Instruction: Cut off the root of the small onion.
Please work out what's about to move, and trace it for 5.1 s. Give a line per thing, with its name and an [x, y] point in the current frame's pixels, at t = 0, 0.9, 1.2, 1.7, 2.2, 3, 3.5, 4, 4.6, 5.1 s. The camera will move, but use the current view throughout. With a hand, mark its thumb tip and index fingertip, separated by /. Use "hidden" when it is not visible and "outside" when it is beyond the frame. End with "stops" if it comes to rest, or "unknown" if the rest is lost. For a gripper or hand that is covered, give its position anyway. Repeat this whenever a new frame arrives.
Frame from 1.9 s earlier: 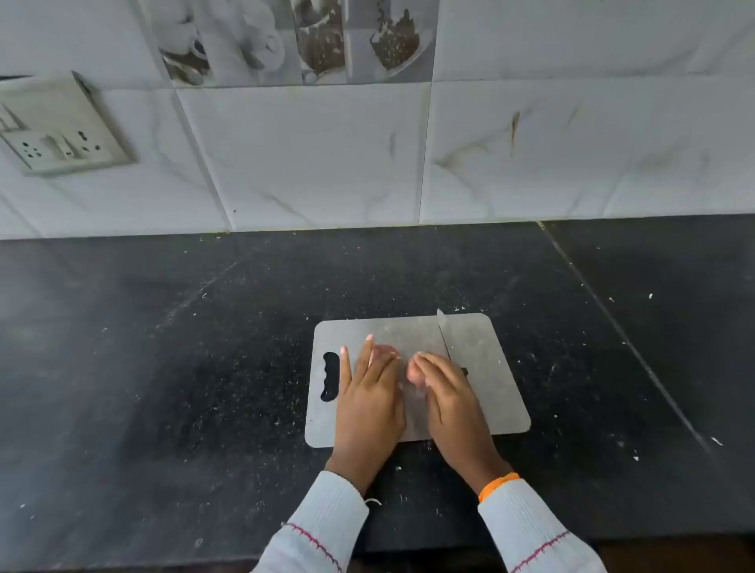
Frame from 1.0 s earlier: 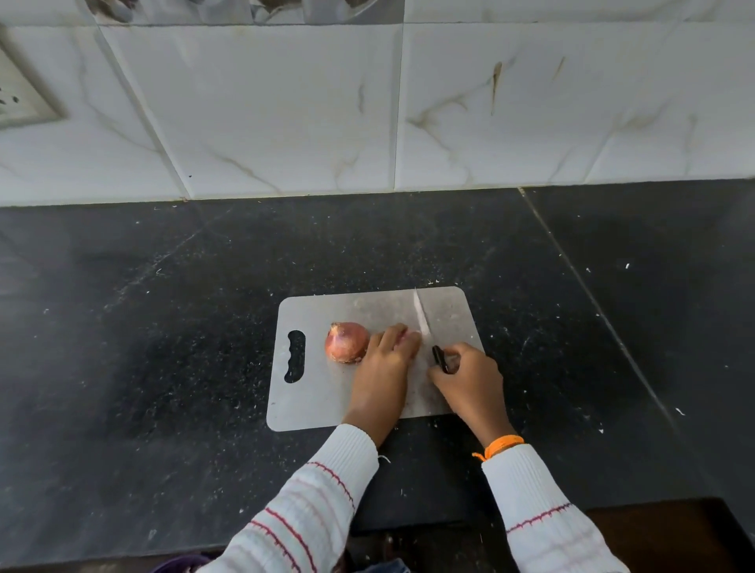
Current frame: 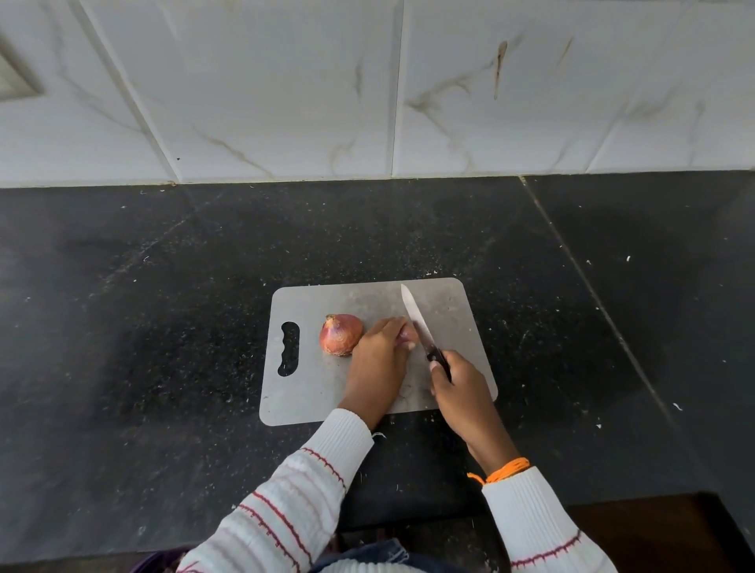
small red onion: [407, 334] [406, 334] [406, 336] [407, 334] [405, 336] [398, 343] [406, 350] stops
knife with black handle: [425, 334] [424, 338] [423, 345] [419, 338] [415, 338] [426, 326] [432, 320] [429, 351] [426, 352] [422, 350]
left hand: [406, 341]/[408, 317] [402, 336]/[402, 317] [398, 337]/[409, 339] [399, 335]/[408, 333] [397, 336]/[400, 326] [405, 338]/[403, 330] [401, 360]/[407, 331] [401, 354]/[405, 333] [404, 349]/[407, 340] [402, 357]/[409, 343]
right hand: [433, 355]/[425, 352] [427, 368]/[432, 352] [424, 367]/[427, 352] [422, 357]/[423, 346] [423, 384]/[428, 368] [424, 353]/[422, 345] [417, 354]/[422, 338] [439, 378]/[431, 373] [430, 390]/[434, 354] [427, 390]/[435, 348]

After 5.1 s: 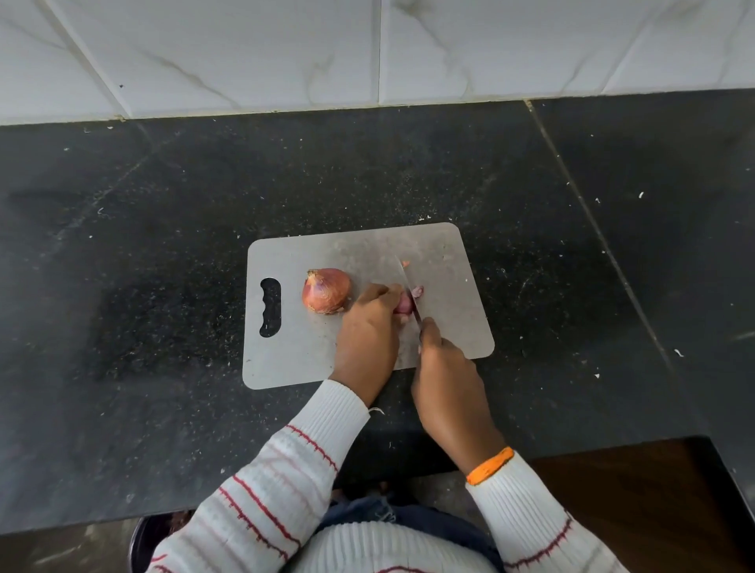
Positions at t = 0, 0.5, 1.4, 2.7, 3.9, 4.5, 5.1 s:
small red onion: [402, 304] [399, 300] [387, 302] [390, 303] [393, 305] [397, 321] [367, 303]
knife with black handle: [414, 307] [412, 308] [402, 304] [395, 299] [423, 254] [429, 259] [408, 264]
left hand: [393, 314]/[401, 298] [387, 311]/[393, 292] [374, 308]/[382, 304] [376, 310]/[384, 303] [396, 304]/[398, 298] [396, 328]/[409, 314] [357, 287]/[387, 303]
right hand: [420, 348]/[429, 304] [418, 354]/[416, 317] [409, 347]/[413, 301] [413, 353]/[413, 303] [417, 289]/[420, 271] [413, 292]/[416, 279] [413, 299]/[401, 293]

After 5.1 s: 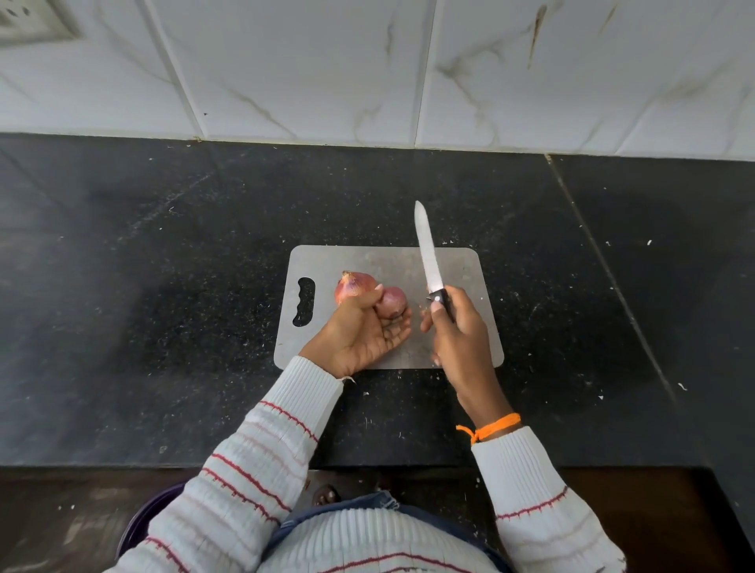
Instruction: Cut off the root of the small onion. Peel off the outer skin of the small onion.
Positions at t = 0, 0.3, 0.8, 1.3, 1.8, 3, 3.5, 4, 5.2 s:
small red onion: [392, 302] [398, 295] [409, 302] [397, 298] [408, 301] [420, 327] [428, 325] [425, 320] [414, 311]
knife with black handle: [432, 269] [414, 292] [430, 306] [411, 312] [435, 294] [443, 289] stops
left hand: [385, 287]/[409, 305] [392, 283]/[420, 298] [401, 290]/[416, 298] [395, 288]/[413, 297] [403, 290]/[422, 302] [408, 301]/[417, 311] [385, 320]/[402, 311] [406, 312]/[420, 289] [403, 313]/[415, 301]
right hand: [434, 300]/[424, 294] [418, 326]/[412, 307] [443, 328]/[428, 321] [412, 344]/[412, 316] [440, 316]/[430, 305] [401, 338]/[422, 304] [414, 333]/[426, 308] [431, 316]/[421, 307] [410, 323]/[418, 293]

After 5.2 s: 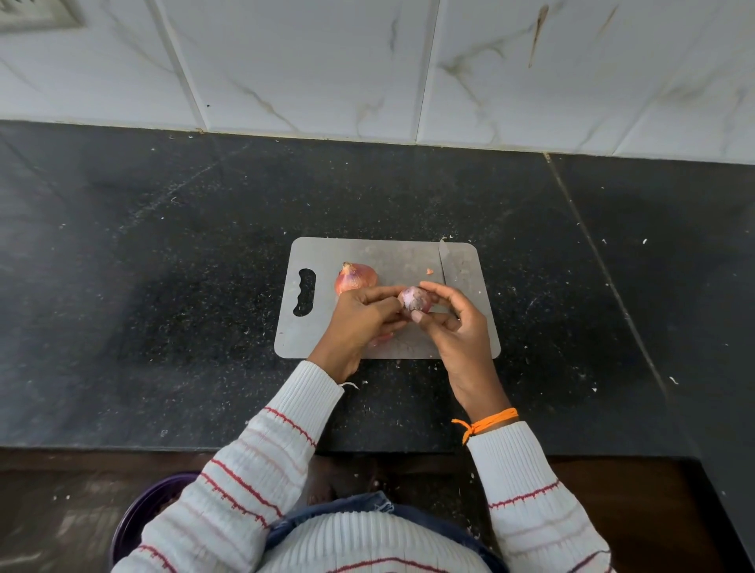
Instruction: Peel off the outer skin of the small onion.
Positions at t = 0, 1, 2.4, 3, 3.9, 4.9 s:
small red onion: [414, 301] [422, 302] [402, 310] stops
left hand: [402, 303]/[415, 291] [407, 308]/[415, 291] [409, 319]/[416, 296] [400, 306]/[396, 298] [404, 315]/[396, 304] [399, 309]/[401, 300]
right hand: [410, 313]/[418, 283] [412, 315]/[421, 283] [418, 310]/[421, 307] [421, 300]/[416, 291] [424, 304]/[419, 300] [437, 300]/[431, 307]

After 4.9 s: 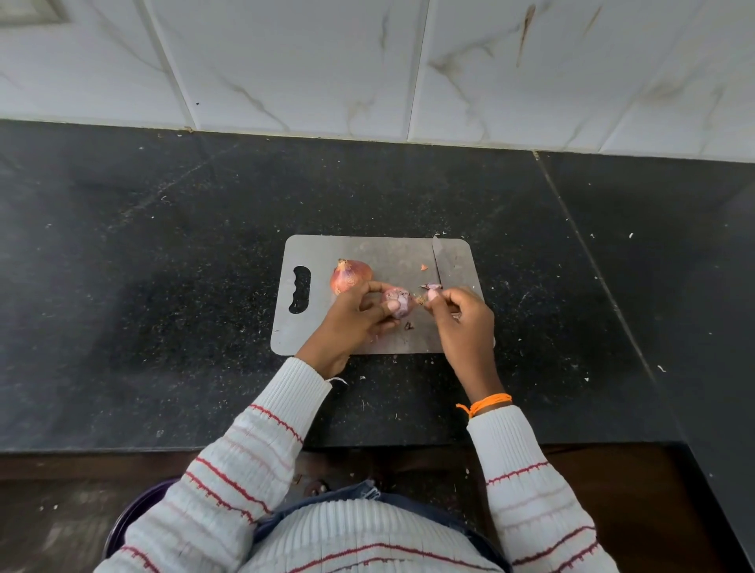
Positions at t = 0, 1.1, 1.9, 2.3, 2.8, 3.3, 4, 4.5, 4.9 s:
small red onion: [398, 302] [396, 291] [400, 297] [408, 292] [408, 299] [413, 298] [416, 302] [414, 304] [410, 309]
left hand: [395, 304]/[397, 295] [394, 291]/[398, 278] [389, 279]/[390, 286] [392, 285]/[398, 278] [394, 286]/[399, 285] [387, 276]/[398, 287] [406, 296]/[406, 282] [405, 302]/[405, 289] [389, 296]/[396, 294]
right hand: [433, 294]/[427, 301] [419, 290]/[414, 282] [393, 312]/[401, 278] [401, 305]/[409, 276] [403, 312]/[410, 278] [418, 295]/[414, 281] [422, 300]/[419, 293] [413, 304]/[417, 294] [412, 308]/[415, 296]

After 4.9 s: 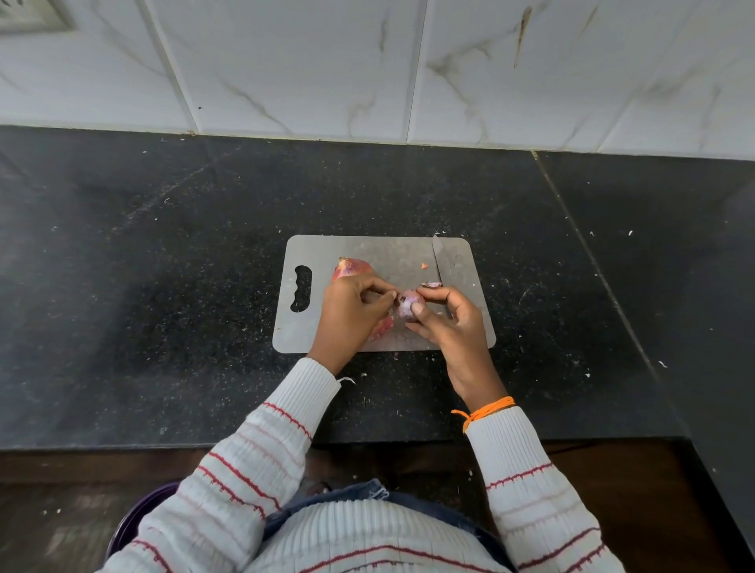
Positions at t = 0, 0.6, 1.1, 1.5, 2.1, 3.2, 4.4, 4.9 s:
small red onion: [410, 305] [434, 289] [415, 290] [408, 288] [406, 292] [418, 289] [420, 292] [409, 301]
left hand: [389, 292]/[396, 291] [378, 294]/[390, 298] [405, 295]/[413, 274] [413, 308]/[411, 270] [410, 312]/[409, 273] [409, 294]/[409, 273] [421, 309]/[425, 264] [414, 314]/[407, 278]
right hand: [412, 304]/[415, 292] [451, 289]/[433, 282] [420, 301]/[423, 275] [420, 291]/[420, 281] [426, 291]/[425, 286] [425, 292]/[423, 271] [428, 300]/[428, 288] [427, 301]/[426, 290]

